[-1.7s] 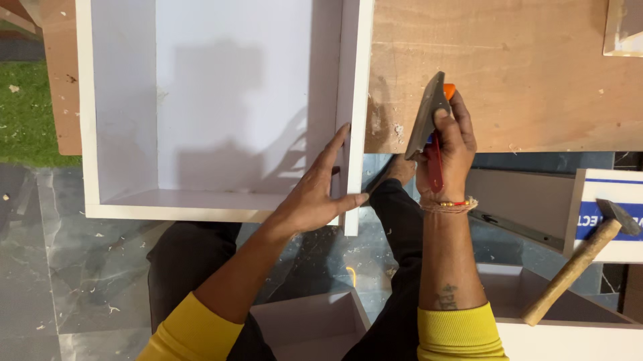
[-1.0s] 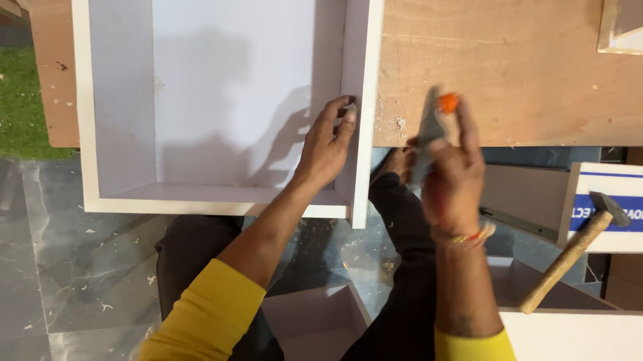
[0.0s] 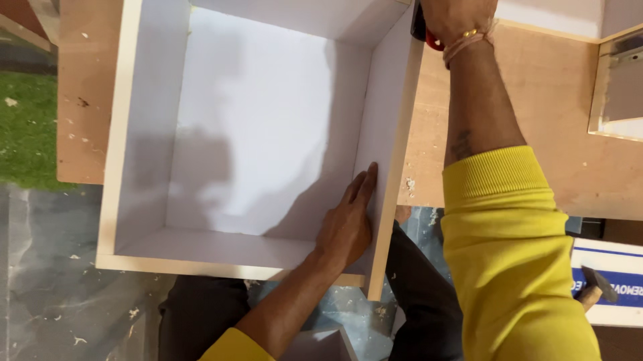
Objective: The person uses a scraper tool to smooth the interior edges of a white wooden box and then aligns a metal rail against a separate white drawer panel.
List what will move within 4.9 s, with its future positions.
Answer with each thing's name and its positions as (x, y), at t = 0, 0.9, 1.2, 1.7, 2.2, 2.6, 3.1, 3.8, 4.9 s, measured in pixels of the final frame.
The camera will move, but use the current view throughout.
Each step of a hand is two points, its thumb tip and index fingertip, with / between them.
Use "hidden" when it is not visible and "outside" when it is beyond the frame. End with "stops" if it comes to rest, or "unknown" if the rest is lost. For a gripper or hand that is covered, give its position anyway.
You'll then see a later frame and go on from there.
small metal hand plane with orange and red grip: (422, 18) (399, 187) (391, 244) (432, 10) (384, 320) (415, 42) (392, 251) (425, 19) (421, 64)

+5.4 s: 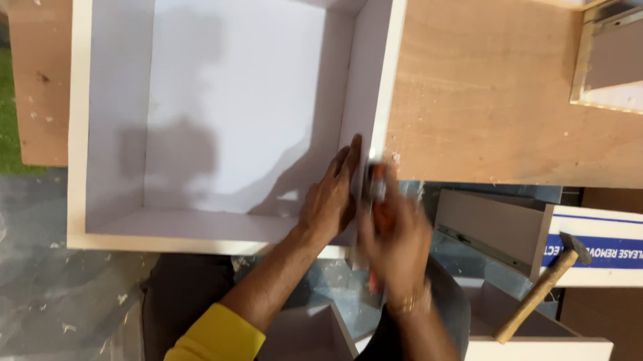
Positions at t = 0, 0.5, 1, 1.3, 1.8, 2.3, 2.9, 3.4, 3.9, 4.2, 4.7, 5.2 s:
small metal hand plane with orange and red grip: (376, 211) (375, 243) (386, 123) (373, 267) outside (368, 261) outside (373, 233) outside (368, 236) (404, 8) (371, 210)
left hand: (349, 191)/(352, 137) (342, 186)/(352, 135) (342, 184)/(353, 133) (343, 190)/(354, 137) (345, 191)/(357, 136) (347, 185)/(355, 130) (341, 192)/(355, 136) (342, 183)/(352, 133) (344, 188)/(355, 133) (347, 179)/(355, 125) (349, 178)/(352, 129) (347, 182)/(352, 124)
right hand: (368, 210)/(391, 171) (366, 244)/(385, 210) (377, 117)/(400, 73) (363, 259)/(389, 219) outside (359, 250)/(385, 208) outside (363, 240)/(388, 198) outside (360, 235)/(384, 195) outside (368, 206)/(391, 166)

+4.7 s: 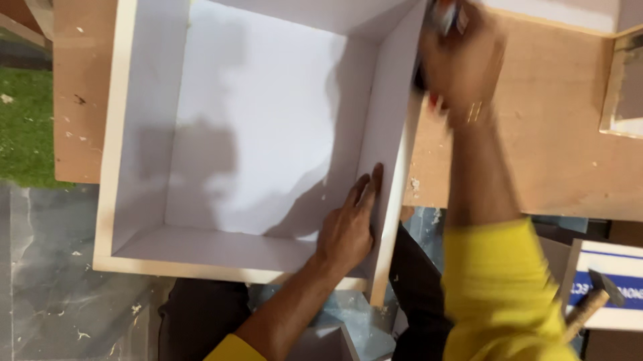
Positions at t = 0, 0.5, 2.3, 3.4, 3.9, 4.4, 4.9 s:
small metal hand plane with orange and red grip: (436, 40) (395, 260) hidden (426, 69) (401, 219) (393, 247) (385, 275)
right hand: (434, 22)/(442, 16) (391, 255)/(419, 215) unknown

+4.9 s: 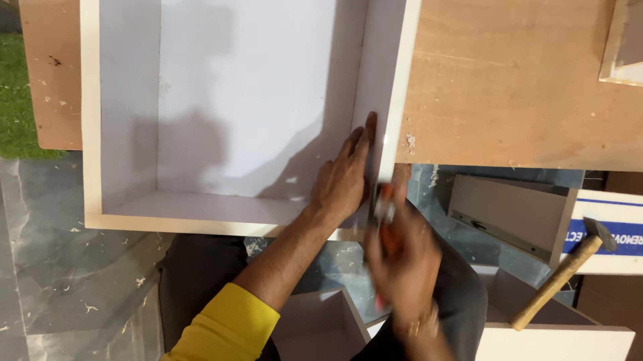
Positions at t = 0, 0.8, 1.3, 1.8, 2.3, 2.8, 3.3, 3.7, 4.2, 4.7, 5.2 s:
small metal hand plane with orange and red grip: (384, 229) (394, 213) (379, 272) (433, 61) (442, 205) (438, 201) (472, 172) (408, 201) (390, 250) (379, 257) (416, 91)
left hand: (362, 173)/(365, 114) (355, 166)/(369, 109) (361, 169)/(369, 111) (355, 161)/(369, 112) (458, 243)/(452, 142) (424, 145)/(444, 134) (344, 116)/(318, 71) (377, 122)/(377, 93) (375, 141)/(383, 106) (372, 127)/(379, 91) (370, 132)/(380, 94)
right hand: (372, 228)/(399, 190) (384, 209)/(409, 174) (369, 263)/(397, 225) (428, 64)/(461, 16) (472, 201)/(420, 180) (473, 195)/(415, 180) (501, 173)/(463, 149) (391, 205)/(423, 158) (375, 251)/(407, 209) (367, 253)/(397, 213) (402, 98)/(438, 45)

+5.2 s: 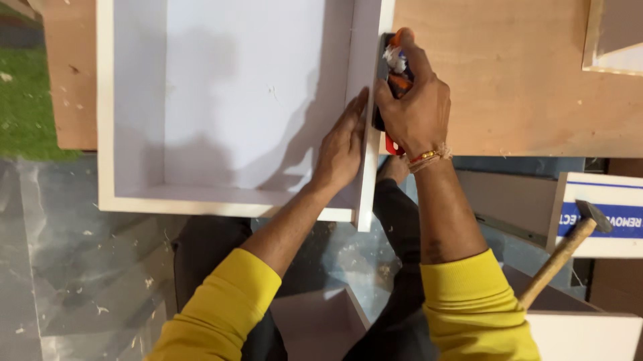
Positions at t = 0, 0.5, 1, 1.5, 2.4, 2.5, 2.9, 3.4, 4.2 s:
small metal hand plane with orange and red grip: (394, 82) (375, 230) (368, 261) (379, 185) (369, 265) (370, 251) (387, 110) (380, 175) (392, 112)
right hand: (381, 89)/(410, 38) (364, 230)/(385, 191) (360, 252)/(383, 214) (369, 187)/(394, 140) (357, 256)/(382, 214) (359, 239)/(382, 201) (371, 118)/(401, 69) (371, 181)/(394, 136) (376, 120)/(405, 73)

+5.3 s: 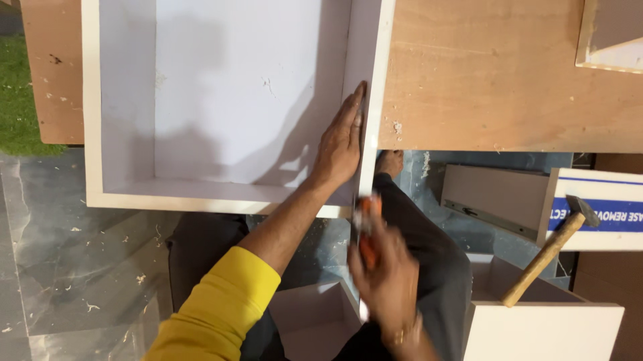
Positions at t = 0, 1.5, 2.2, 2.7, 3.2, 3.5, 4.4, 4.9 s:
small metal hand plane with orange and red grip: (365, 243) outside outside (373, 139) outside (399, 13) outside (386, 79)
right hand: (355, 238)/(378, 195) outside outside (365, 135)/(388, 88) outside (391, 20)/outside outside (380, 84)/(403, 34)

